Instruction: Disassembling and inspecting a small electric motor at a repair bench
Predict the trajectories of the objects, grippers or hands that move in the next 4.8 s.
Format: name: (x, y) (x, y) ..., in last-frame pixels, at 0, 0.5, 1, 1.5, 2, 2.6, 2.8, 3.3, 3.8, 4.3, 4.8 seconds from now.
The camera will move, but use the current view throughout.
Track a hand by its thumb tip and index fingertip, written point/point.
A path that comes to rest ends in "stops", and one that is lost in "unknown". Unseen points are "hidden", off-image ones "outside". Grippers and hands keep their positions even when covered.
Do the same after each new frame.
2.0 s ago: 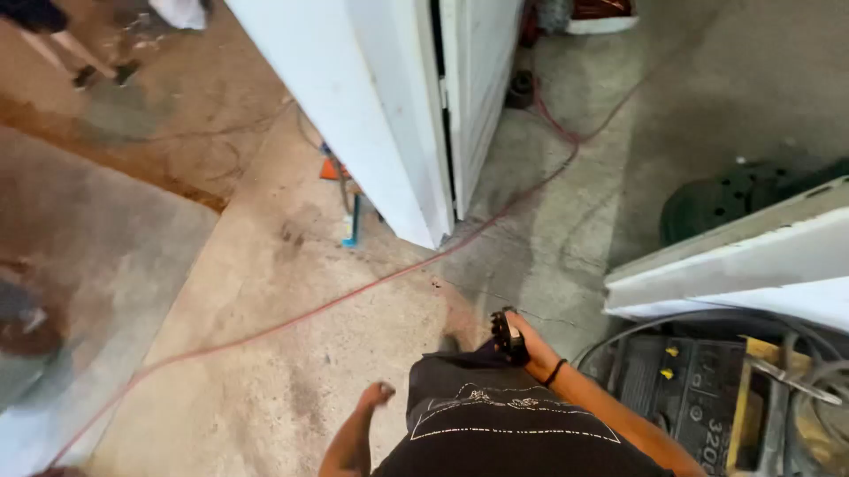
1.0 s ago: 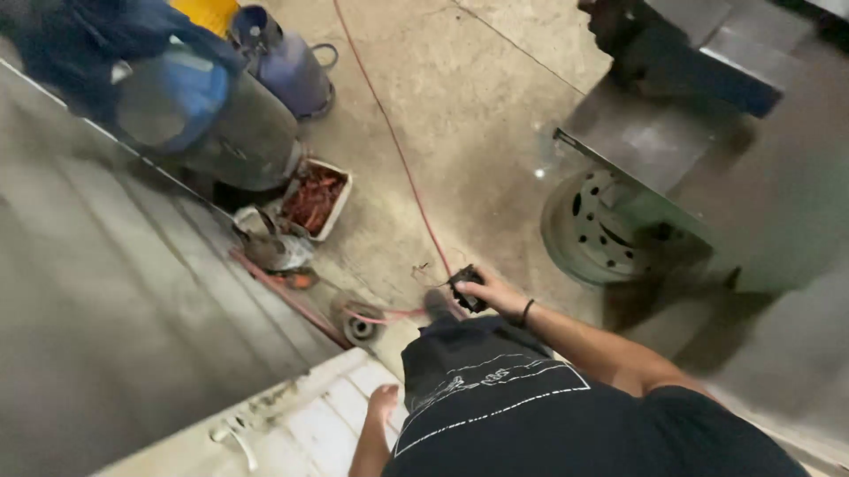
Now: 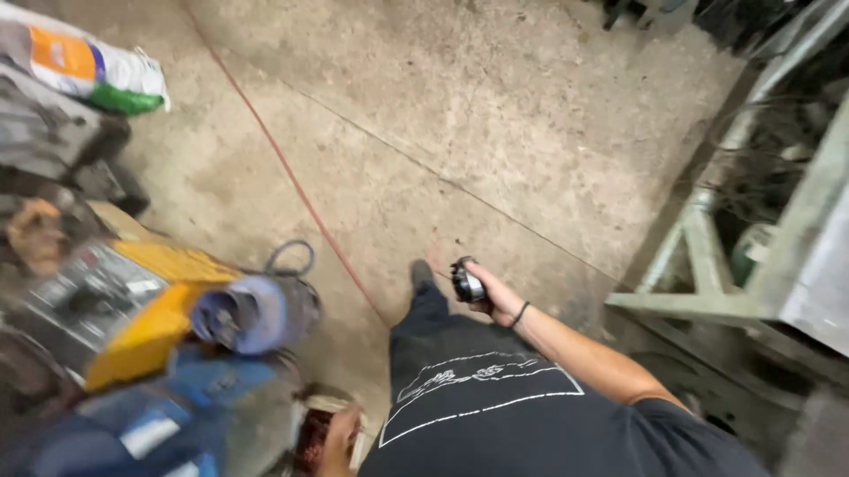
black motor stator with copper coils and red wires: (467, 281) (468, 72) outside outside outside outside outside outside outside outside outside
left hand: (367, 400)/(365, 413) (420, 32)/(425, 20) outside outside outside outside outside outside outside outside outside
right hand: (464, 261)/(462, 278) (464, 50)/(456, 72) outside outside outside outside outside outside outside outside outside

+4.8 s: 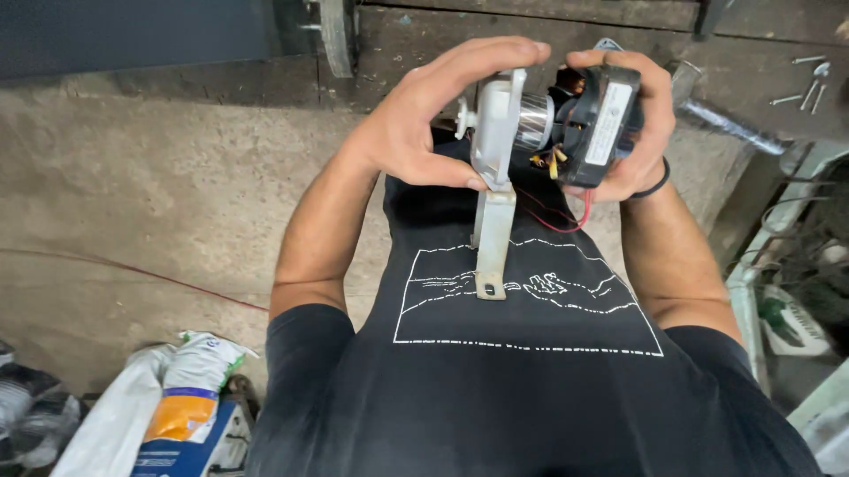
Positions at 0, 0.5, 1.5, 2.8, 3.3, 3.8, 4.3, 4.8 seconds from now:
black motor stator with copper coils and red wires: (594, 122) (583, 128) (530, 111) (579, 126) (584, 129) (580, 116) (573, 113) (568, 115)
silver motor housing with rotor and mounting bracket: (501, 133) (494, 133) (472, 115) (491, 145) (487, 159) (490, 142) (482, 135) (473, 129)
left hand: (489, 189)/(529, 56) (483, 190)/(526, 57) (457, 170)/(498, 37) (517, 173)/(537, 66) (511, 186)/(543, 78) (514, 132)/(516, 123) (501, 122)/(504, 105) (503, 140)/(513, 103)
right hand: (573, 191)/(613, 62) (554, 190)/(598, 64) (516, 178)/(546, 47) (569, 200)/(589, 63) (566, 202)/(595, 66) (584, 189)/(583, 59) (576, 187)/(579, 55) (564, 184)/(580, 54)

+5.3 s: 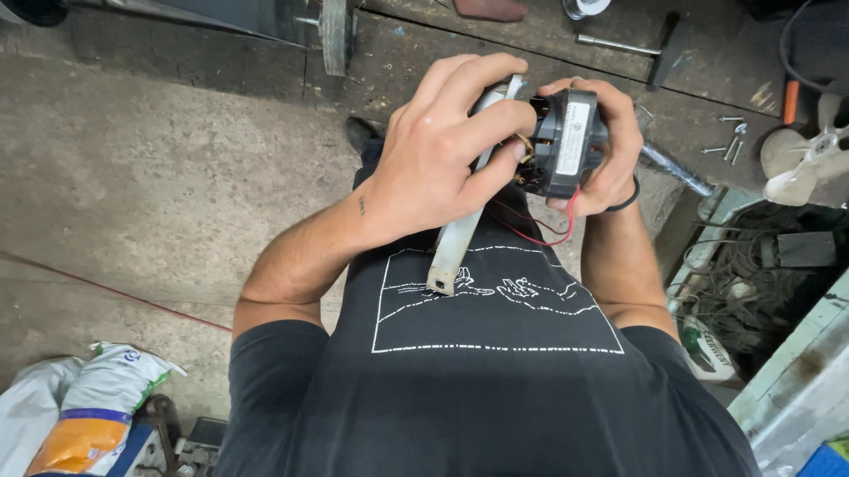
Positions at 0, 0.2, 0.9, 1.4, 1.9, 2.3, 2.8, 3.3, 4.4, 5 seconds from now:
black motor stator with copper coils and red wires: (564, 142) (566, 145) (562, 151) (574, 155) (568, 120) (535, 23) (559, 30) (530, 141) (544, 120) (529, 123)
silver motor housing with rotor and mounting bracket: (494, 139) (493, 144) (500, 147) (525, 149) (520, 134) (496, 49) (541, 41) (541, 41) (470, 54) (501, 103)
left hand: (514, 138)/(525, 126) (517, 143)/(517, 124) (521, 156)/(518, 148) (534, 168)/(535, 164) (534, 133)/(529, 135) (499, 4)/(493, 12) (532, 24)/(517, 37) (528, 135)/(517, 156) (479, 83)/(463, 23) (508, 120)/(508, 62)
right hand: (553, 203)/(578, 89) (550, 208)/(582, 91) (550, 209)/(583, 99) (578, 214)/(589, 102) (597, 174)/(576, 62) (537, 69)/outside (550, 81)/(587, 0) (521, 195)/(520, 98) (511, 147)/(562, 84) (488, 149)/(549, 78)

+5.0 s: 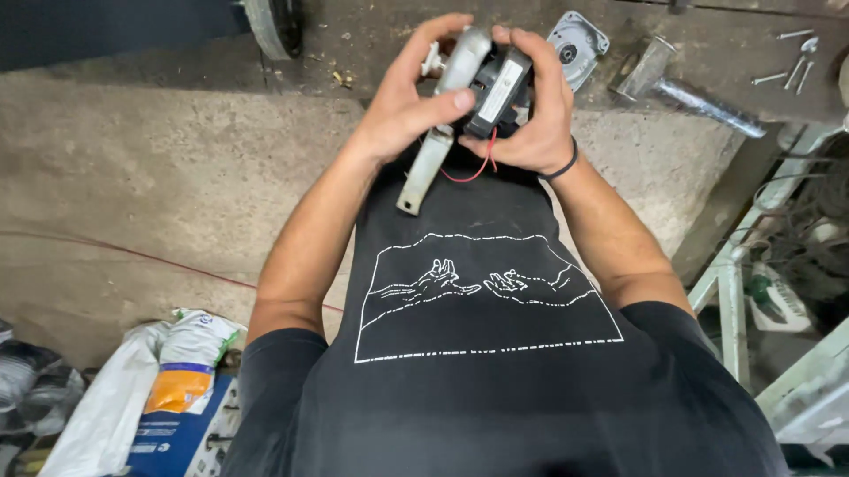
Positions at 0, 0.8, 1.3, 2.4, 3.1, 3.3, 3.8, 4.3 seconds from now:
black motor stator with copper coils and red wires: (501, 93) (467, 126) (464, 120) (462, 94) (431, 96) (429, 115) (410, 94) (420, 88)
silver motor housing with rotor and mounting bracket: (459, 77) (434, 112) (433, 114) (425, 100) (392, 101) (392, 113) (403, 100) (419, 96)
left hand: (468, 97)/(467, 23) (453, 127)/(442, 59) (461, 164)/(438, 57) (466, 158)/(409, 42) (416, 152)/(399, 37) (404, 160)/(417, 46) (368, 96)/(426, 81) (390, 112)/(434, 50)
right hand: (460, 127)/(516, 37) (424, 168)/(477, 80) (432, 161)/(477, 65) outside/(709, 460) (434, 169)/(456, 51) (419, 179)/(444, 68) (490, 143)/(532, 85) (565, 81)/(582, 37)

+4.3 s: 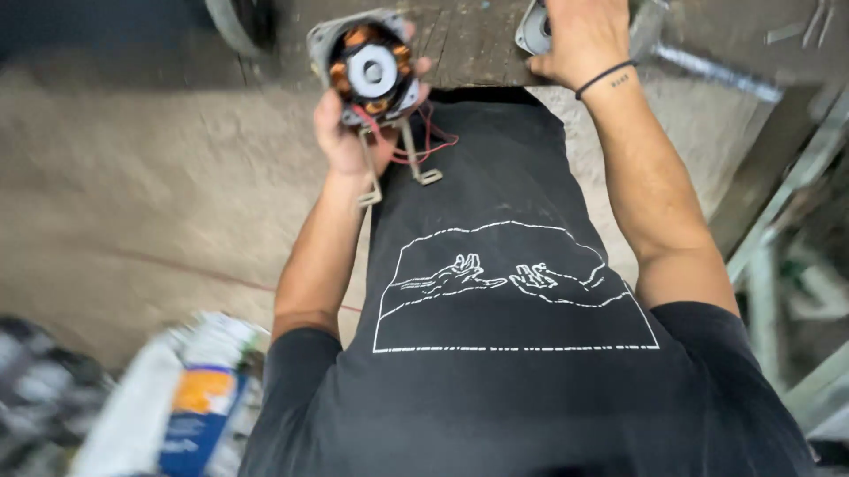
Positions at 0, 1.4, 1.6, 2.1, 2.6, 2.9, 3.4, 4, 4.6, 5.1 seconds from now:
black motor stator with copper coils and red wires: (370, 69) outside outside outside outside (436, 17) outside outside outside outside
silver motor housing with rotor and mounting bracket: (369, 77) outside (356, 2) (396, 7) (397, 3) (413, 27) (431, 2) outside outside (420, 6)
square silver motor end cover: (537, 27) (534, 25) (518, 56) (538, 26) (536, 5) stops
left hand: (336, 95)/(384, 29) (309, 8)/outside (317, 3)/outside (354, 4)/outside (365, 1)/outside (408, 18)/outside outside outside (385, 8)/outside (391, 28)/outside
right hand: (539, 55)/(552, 7) (565, 35)/(544, 38) (545, 40)/(527, 45) (550, 14)/(554, 53) (456, 30)/outside (446, 35)/(439, 9) (457, 21)/outside (449, 2)/outside (467, 22)/outside (462, 34)/outside

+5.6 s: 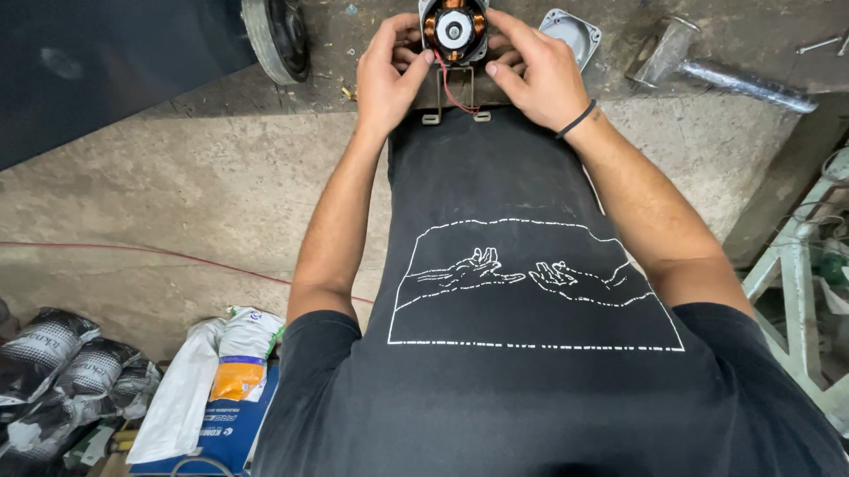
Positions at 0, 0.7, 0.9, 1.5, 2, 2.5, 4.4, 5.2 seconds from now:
square silver motor end cover: (570, 38) (570, 38) (570, 38) (555, 49) (560, 47) (576, 42) (556, 49) (596, 33)
left hand: (428, 56)/(420, 22) (428, 57)/(422, 35) (432, 53)/(424, 44) (426, 63)/(420, 50) (446, 80)/(442, 94) (432, 76)/(427, 83) (532, 56)/(529, 38) (557, 70)/(551, 26)
right hand: (496, 66)/(489, 14) (500, 66)/(495, 23) (513, 55)/(508, 25) (576, 35)/(572, 28) (544, 83)/(597, 14) (548, 83)/(596, 10) unknown

